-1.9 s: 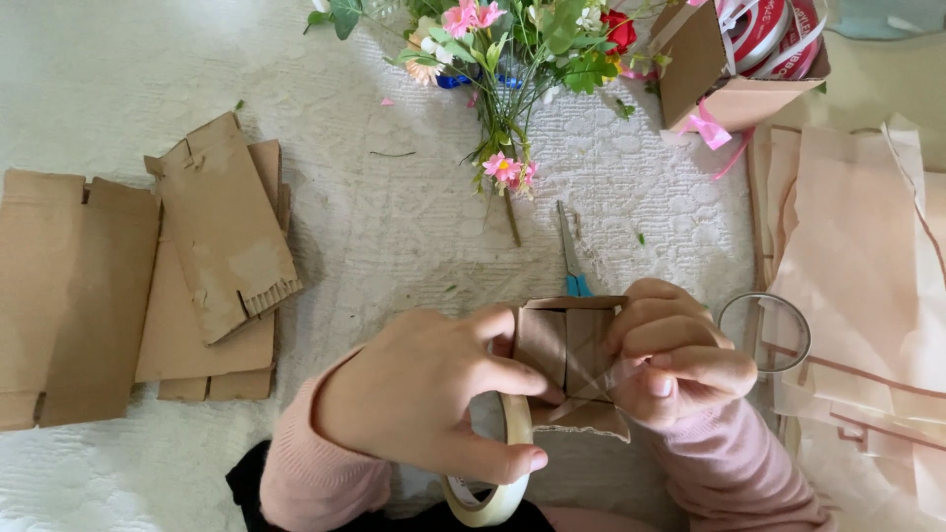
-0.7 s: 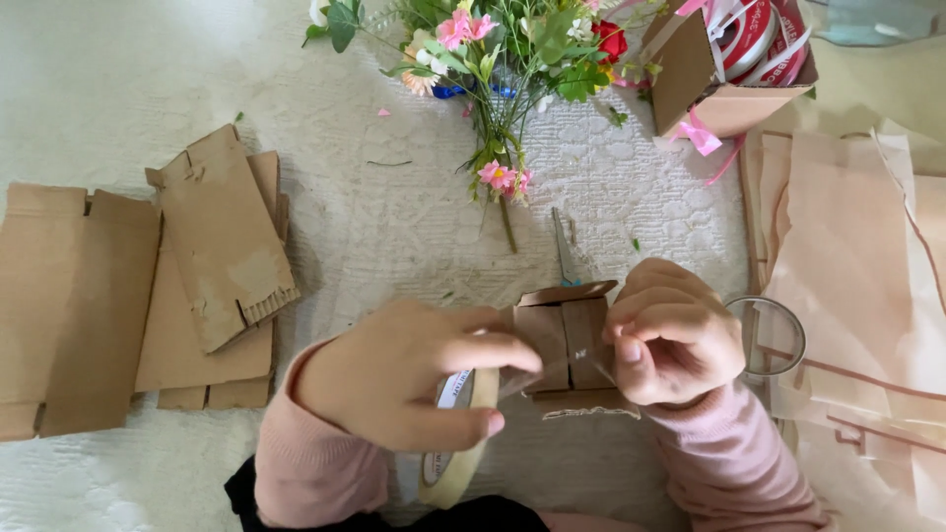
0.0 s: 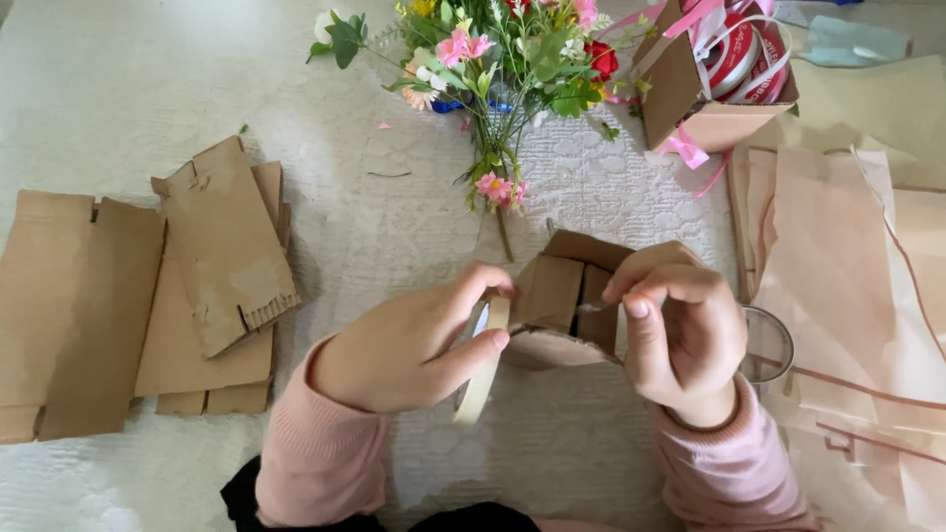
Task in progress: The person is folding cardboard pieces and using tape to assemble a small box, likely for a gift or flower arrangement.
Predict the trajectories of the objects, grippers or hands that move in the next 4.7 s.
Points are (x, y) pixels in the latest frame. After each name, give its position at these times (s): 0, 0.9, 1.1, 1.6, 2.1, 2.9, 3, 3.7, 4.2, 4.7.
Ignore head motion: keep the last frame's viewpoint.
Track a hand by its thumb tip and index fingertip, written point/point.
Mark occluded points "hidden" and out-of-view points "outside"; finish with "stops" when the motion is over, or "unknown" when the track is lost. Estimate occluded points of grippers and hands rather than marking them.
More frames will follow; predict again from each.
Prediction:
small brown cardboard box: (566, 301) (537, 311) (537, 311) (537, 311) (559, 325) (556, 334) (556, 338) (554, 334) (540, 321) (543, 310)
roll of clear tape: (480, 356) (448, 304) (418, 264) (435, 306) (435, 352) (432, 364) (434, 370) (435, 377) (421, 348) (428, 354)
left hand: (501, 334)/(507, 297) (479, 366)/(476, 238) (454, 290)/(447, 202) (446, 349)/(488, 275) (460, 382)/(494, 346) (461, 377)/(501, 338) (461, 392)/(519, 347) (462, 393)/(519, 354) (450, 355)/(500, 336) (466, 359)/(494, 334)
right hand: (640, 296)/(641, 297) (690, 305)/(696, 312) (686, 311)/(683, 312) (649, 279)/(649, 286) (635, 257)/(629, 264) (639, 286)/(632, 302) (648, 284)/(646, 305) (621, 280)/(624, 293) (608, 284)/(606, 294) (596, 266)/(598, 269)

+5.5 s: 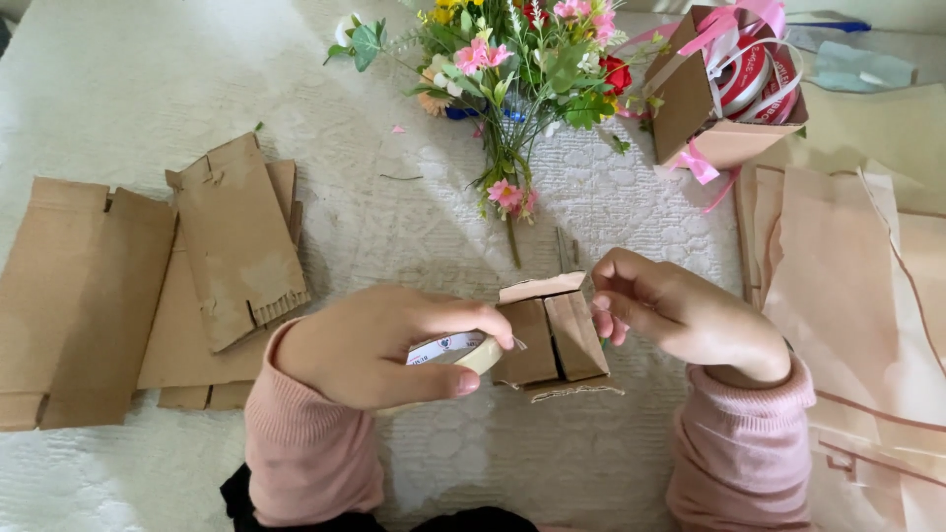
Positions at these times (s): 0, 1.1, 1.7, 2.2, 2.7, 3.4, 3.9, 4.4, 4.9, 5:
small brown cardboard box: (551, 337) (557, 338) (579, 346) (583, 345) (578, 356) (590, 360) (587, 356) (586, 355) stops
roll of clear tape: (440, 359) (435, 349) (448, 390) (456, 387) (457, 410) (478, 417) stops
left hand: (477, 378)/(509, 352) (500, 336)/(498, 348) (519, 354)/(471, 375) (518, 355)/(486, 367) (515, 374)/(514, 388) (532, 385)/(531, 403) (535, 384)/(524, 398) (531, 380)/(534, 398) (536, 384)/(536, 405) (536, 376)/(536, 391)
right hand: (603, 297)/(602, 309) (607, 310)/(615, 318) (609, 309)/(598, 287) (648, 387)/(616, 290) (610, 452)/(569, 317) (625, 446)/(576, 330) (632, 442)/(574, 341) (615, 443)/(557, 360) (611, 446)/(545, 358) (606, 430)/(553, 344)

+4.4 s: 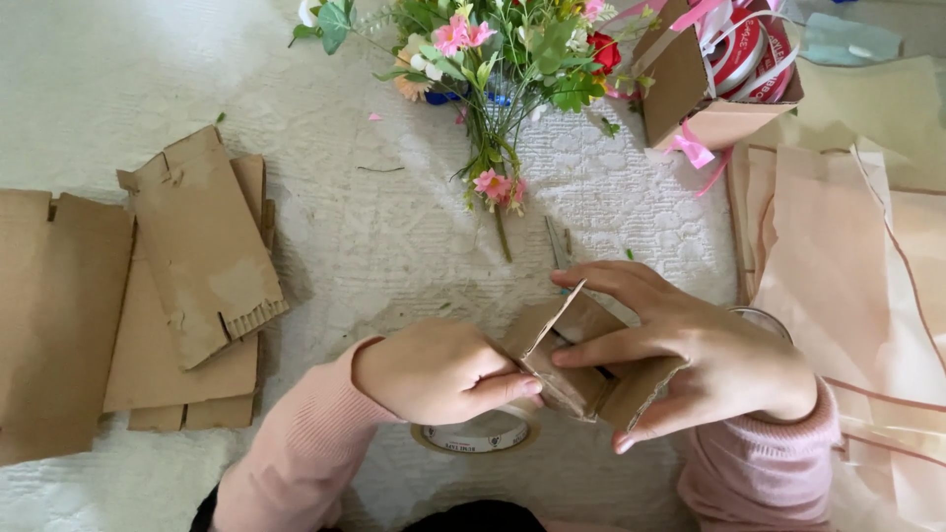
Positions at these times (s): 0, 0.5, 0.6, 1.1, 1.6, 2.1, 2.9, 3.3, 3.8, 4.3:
small brown cardboard box: (587, 356) (580, 359) (582, 352) (597, 317) (602, 343) (588, 290) (580, 253) (557, 229) (556, 225) (569, 241)
roll of clear tape: (473, 423) (478, 425) (481, 422) (496, 402) (502, 420) (540, 408) (548, 364) (541, 350) (542, 345) (545, 352)
blue-handled scissors: (562, 269) (562, 269) (562, 269) (562, 269) (562, 269) (562, 269) (562, 269) (584, 294) (662, 249) (705, 360)
left hand: (530, 386)/(534, 401) (536, 390)/(535, 409) (536, 381)/(535, 394) (518, 373)/(567, 385) (538, 401)/(565, 434) (561, 368)/(583, 392) (551, 316)/(582, 331) (535, 298)/(569, 308) (536, 302)/(570, 310) (548, 315)/(582, 325)
right hand: (621, 449)/(558, 365) (617, 452)/(546, 364) (612, 437)/(553, 350) (653, 348)/(627, 337) (665, 359)/(634, 356) (674, 271)/(630, 274) (667, 259)/(683, 173) (581, 308)/(580, 281) (672, 291)/(658, 256) (754, 421)/(699, 352)

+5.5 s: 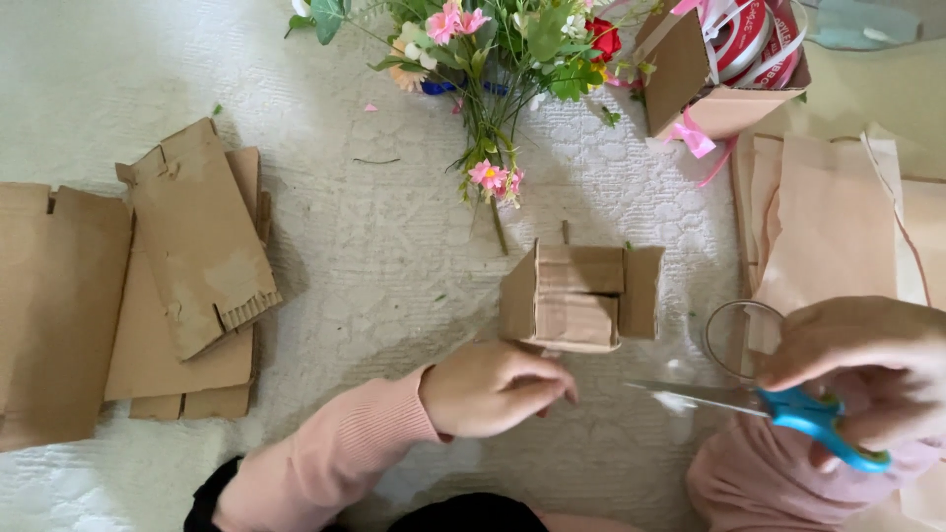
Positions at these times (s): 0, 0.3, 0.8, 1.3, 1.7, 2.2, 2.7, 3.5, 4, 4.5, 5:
small brown cardboard box: (576, 297) (576, 297) (576, 297) (576, 297) (563, 285) (567, 294) (579, 296) (575, 295) (611, 288) (645, 290) (628, 269)
roll of clear tape: hidden hidden (420, 324) hidden hidden hidden hidden hidden (413, 376) stops
blue-handled scissors: (772, 409) (756, 273) (562, 219) (547, 227) stops
left hand: (561, 386)/(574, 404) (492, 463)/(508, 473) (459, 304)/(483, 281) (476, 303)/(482, 299) (479, 296)/(481, 276) (493, 302)/(504, 266) (560, 379)/(559, 305) (561, 340)/(586, 306) (593, 352)/(618, 299) (628, 359)/(657, 304) (611, 345)/(638, 279)
right hand: (813, 470)/(765, 376) (778, 352)/(759, 262) (609, 270)/(587, 242) (541, 379)/(555, 303) (535, 339)/(552, 279) (542, 341)/(556, 296) (591, 374)/(578, 290) (568, 366)/(569, 292) (399, 498)/(393, 407) (432, 445)/(422, 429) (423, 448)/(465, 385)

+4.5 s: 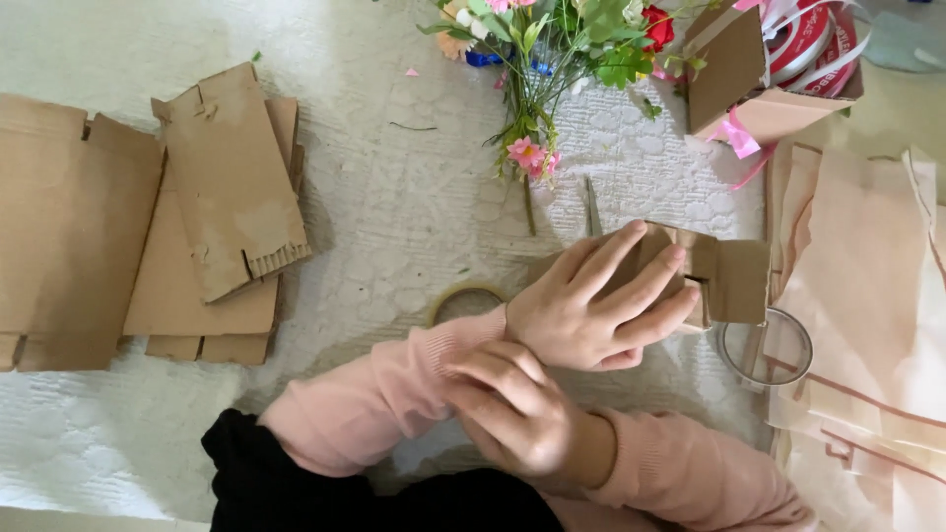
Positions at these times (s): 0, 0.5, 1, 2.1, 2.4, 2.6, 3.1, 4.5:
small brown cardboard box: (680, 276) (667, 252) (671, 256) (640, 260) (596, 287) (603, 325) (604, 339) (624, 338)
left hand: (656, 341)/(694, 289) (644, 324)/(679, 262) (650, 323)/(679, 268) (617, 311)/(638, 271) (604, 328)/(584, 283) (570, 290)/(575, 303) (592, 307)/(609, 273) (592, 329)/(602, 262)
right hand: (460, 402)/(450, 386) (448, 405)/(497, 348) (429, 426)/(446, 438) (470, 447)/(465, 443) (637, 370)/(660, 373) (666, 338)/(665, 284) (645, 391)/(602, 295) (716, 459)/(660, 289)

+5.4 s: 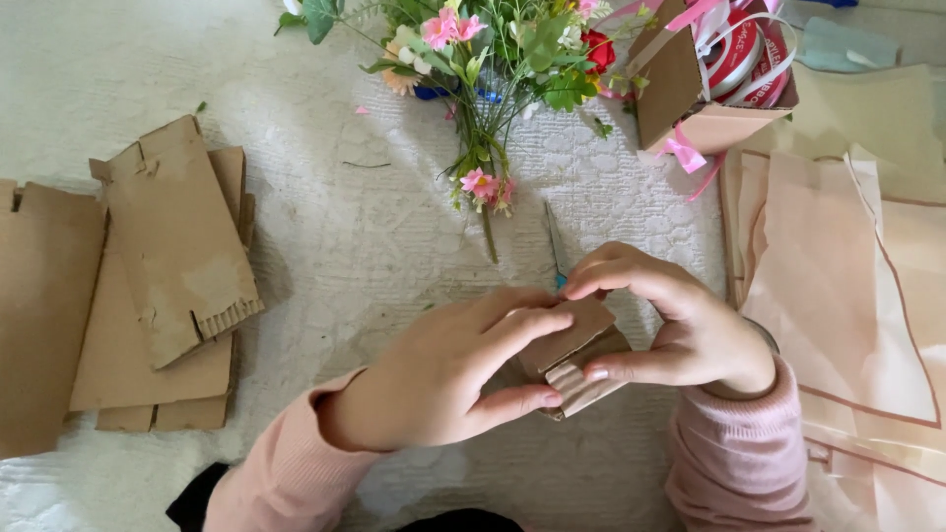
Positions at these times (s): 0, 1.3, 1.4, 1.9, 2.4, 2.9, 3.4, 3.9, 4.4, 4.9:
small brown cardboard box: (569, 355) (535, 365) (525, 360) (533, 348) (549, 360) (561, 369) stops
roll of clear tape: (427, 387) (427, 387) (427, 387) (427, 387) (427, 387) (436, 363) (408, 291) (504, 349) (608, 296) (609, 292)
left hand: (553, 399)/(567, 320) (529, 373)/(535, 330) (523, 373)/(524, 307) (500, 277)/(506, 255) (526, 305)/(538, 237) (437, 365)/(422, 309) (360, 294)/(366, 303) (469, 342)/(434, 366) (538, 303)/(508, 335) (530, 294)/(522, 317)
right hand: (590, 372)/(569, 297) (544, 422)/(551, 346) (537, 417)/(565, 341) (570, 431)/(556, 422) (664, 442)/(584, 442) (799, 422)/(776, 389) (745, 318)/(712, 313) (718, 338)/(712, 346) (629, 354)/(631, 312) (640, 352)/(646, 302)

